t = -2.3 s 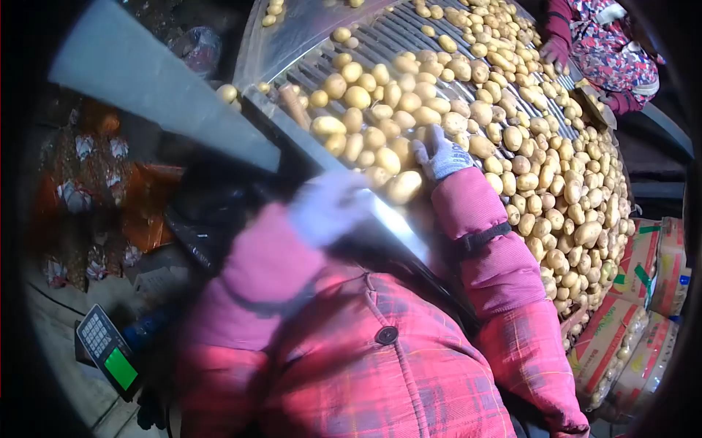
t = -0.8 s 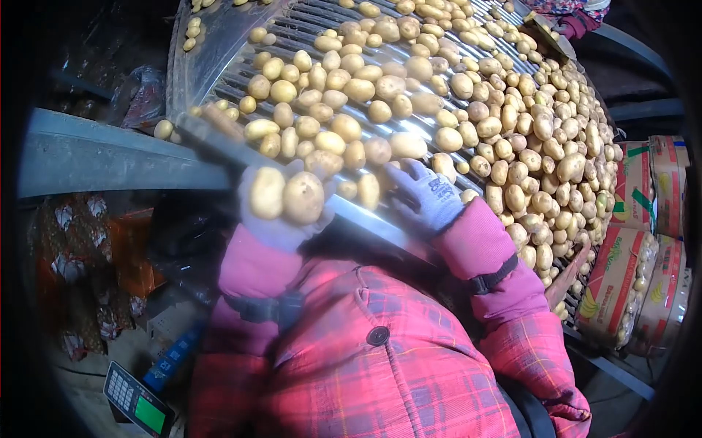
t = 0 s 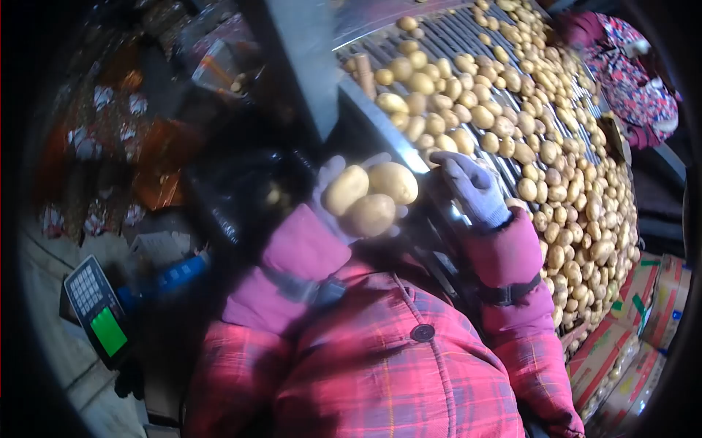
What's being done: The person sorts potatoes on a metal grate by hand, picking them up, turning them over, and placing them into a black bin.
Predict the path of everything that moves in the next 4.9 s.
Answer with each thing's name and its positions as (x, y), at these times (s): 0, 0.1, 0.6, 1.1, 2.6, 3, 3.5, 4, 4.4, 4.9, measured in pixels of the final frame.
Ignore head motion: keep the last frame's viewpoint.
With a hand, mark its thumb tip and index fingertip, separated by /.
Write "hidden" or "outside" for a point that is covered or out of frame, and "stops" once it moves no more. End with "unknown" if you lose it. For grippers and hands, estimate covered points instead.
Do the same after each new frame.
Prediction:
handful of three potatoes: (370, 197) (334, 203) (243, 218) hidden hidden hidden hidden hidden hidden hidden
handful of yellow potatoes: hidden hidden hidden hidden (487, 177) (473, 157) (479, 168) (453, 135) (443, 124) (304, 181)
left hand: (328, 155)/(383, 160) (290, 169)/(346, 162) (212, 214)/(242, 202) (233, 185)/(245, 173) (499, 148)/(499, 157) (467, 129)/(482, 142) (477, 146)/(480, 149) (461, 137)/(452, 111) (452, 106)/(452, 107) (290, 163)/(306, 154)
right hand: (447, 166)/(432, 162) (451, 181)/(449, 168) (437, 213)/(441, 180) (434, 212)/(441, 178) (527, 170)/(520, 158) (489, 141)/(483, 120) (495, 156)/(485, 135) (492, 122)/(497, 104) (493, 130)/(496, 113) (550, 185)/(546, 171)

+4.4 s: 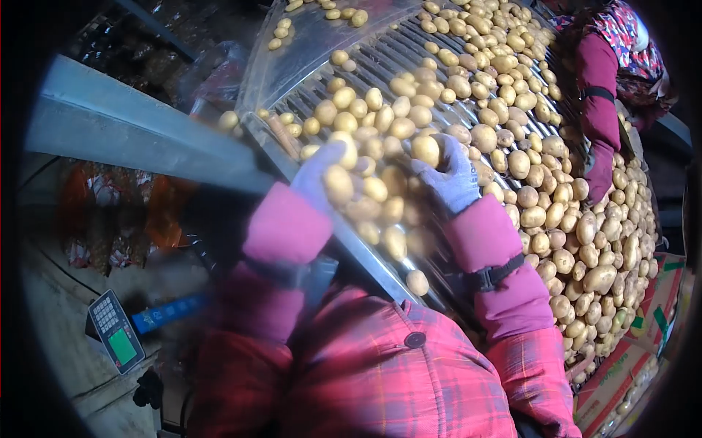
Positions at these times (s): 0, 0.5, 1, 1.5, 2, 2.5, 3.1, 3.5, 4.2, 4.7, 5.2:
handful of yellow potatoes: (339, 175) (245, 237) hidden hidden hidden hidden hidden hidden hidden hidden hidden
brownish potato: hidden hidden hidden hidden hidden hidden (405, 161) (277, 226) (334, 202) (308, 192) (208, 201)
left hand: (341, 155)/(356, 151) (229, 225)/(247, 213) (395, 268)/(409, 232) (386, 182)/(396, 152) (413, 261)/(429, 226) (398, 165)/(399, 146) (409, 182)/(420, 168) (262, 212)/(285, 203) (326, 190)/(348, 187) (306, 169)/(350, 170) (207, 202)/(202, 199)
right hand: (413, 163)/(420, 140) (503, 217)/(503, 197) (423, 285)/(419, 258) (400, 197)/(395, 168) (508, 215)/(523, 178) (461, 158)/(472, 119) (455, 145)/(471, 117) (458, 145)/(470, 118) (459, 119)/(455, 88) (331, 228)/(316, 198) (389, 231)/(385, 208)

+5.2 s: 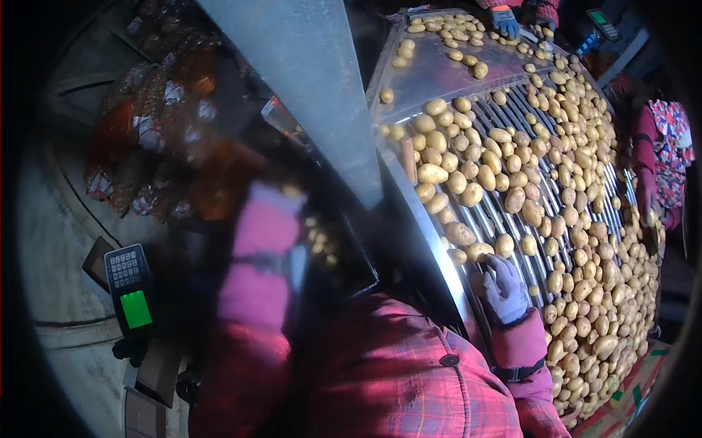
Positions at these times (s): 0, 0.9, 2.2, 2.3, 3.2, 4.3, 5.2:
handful of oval potatoes: hidden hidden hidden hidden (503, 283) (493, 264) (291, 246)
left hand: (290, 192)/(283, 187) (469, 258)/(481, 239) (469, 247)/(478, 224) (471, 247)/(478, 224) (504, 295)/(503, 274) (483, 238)/(506, 240) (262, 229)/(282, 221)
right hand: (489, 277)/(490, 258) (538, 275)/(555, 254) (561, 283)/(568, 272) (554, 281)/(561, 272) (553, 264)/(550, 260) (539, 251)/(519, 246) (392, 266)/(390, 238)

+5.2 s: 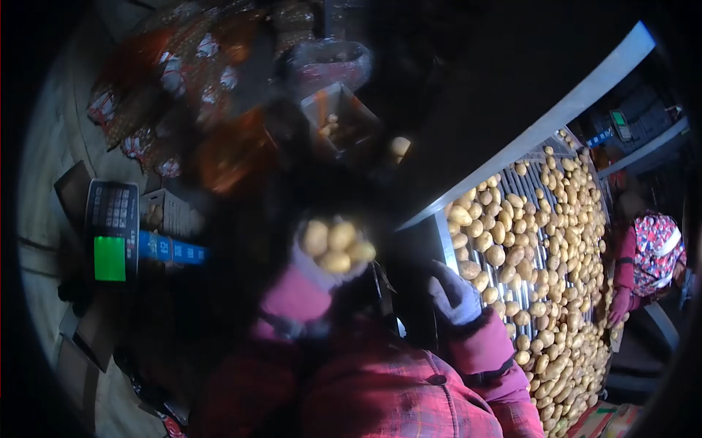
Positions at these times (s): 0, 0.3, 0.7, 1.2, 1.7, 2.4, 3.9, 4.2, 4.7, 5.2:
handful of potatoes with a long one: hidden hidden hidden hidden hidden hidden (519, 272) (509, 273) (518, 259) (505, 254)
left hand: (308, 220)/(335, 219) (340, 144)/(349, 152) (453, 270)/(451, 280) (490, 316)/(496, 306) (520, 311)/(537, 293) (524, 246)/(536, 227) (528, 267)/(530, 269) (520, 251)/(523, 252) (526, 247)/(530, 247) (512, 226)/(518, 234)
right hand: (433, 286)/(434, 262) (508, 333)/(514, 323) (507, 375)/(525, 372) (551, 372)/(562, 370) (529, 346)/(546, 333) (536, 272)/(546, 257) (558, 225)/(560, 230) (564, 231)/(558, 233) (539, 208)/(544, 204) (574, 313)/(578, 312)

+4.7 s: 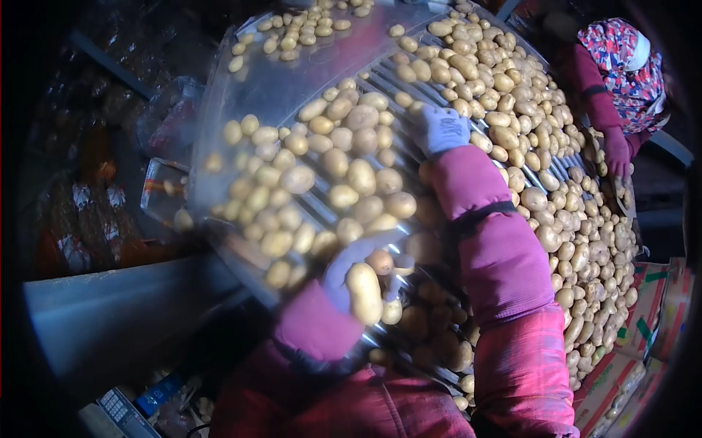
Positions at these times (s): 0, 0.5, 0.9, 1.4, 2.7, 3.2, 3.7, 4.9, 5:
handful of potatoes with a long one: (367, 288) (359, 272) (381, 281) (425, 332) (441, 334) (411, 320) (394, 333) hidden hidden
left hand: (373, 260)/(393, 241) (335, 235)/(372, 220) (366, 252)/(393, 229) (447, 328)/(450, 300) (457, 321)/(466, 284) (403, 285)/(427, 271) (375, 312)/(380, 283) (122, 268)/(131, 261) (133, 270)/(143, 262)
right hand: (413, 126)/(420, 114) (555, 242)/(563, 230) (506, 264)/(516, 233) (485, 202)/(485, 185) (505, 206)/(512, 191) (512, 221)/(513, 206) (414, 328)/(413, 303) (351, 389)/(349, 373) (368, 390)/(369, 373)

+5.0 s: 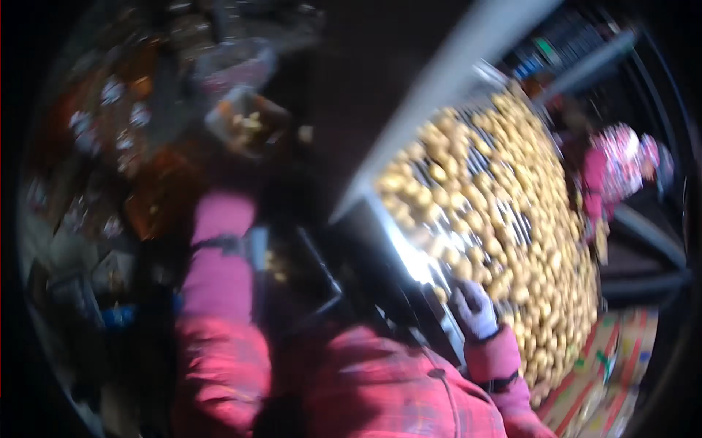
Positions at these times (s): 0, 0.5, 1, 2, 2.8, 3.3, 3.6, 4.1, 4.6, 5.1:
handful of greenish-yellow potatoes: hidden hidden hidden hidden hidden hidden hidden (525, 245) (465, 286) (460, 284)
left hand: (219, 151)/(237, 149) (396, 256)/(402, 252) (447, 277)/(451, 266) (461, 280)/(458, 267) (463, 279)/(458, 266) (464, 280)/(460, 267) (460, 278)/(458, 265) (479, 270)/(481, 269) (473, 263)/(474, 268) (471, 252)/(479, 261)
right hand: (455, 293)/(453, 282) (470, 314)/(488, 294) (511, 319)/(520, 309) (507, 274)/(516, 260) (510, 282)/(516, 269) (529, 280)/(531, 273) (513, 254)/(524, 239) (521, 251)/(526, 239) (496, 292)/(498, 280) (500, 298)/(504, 286)

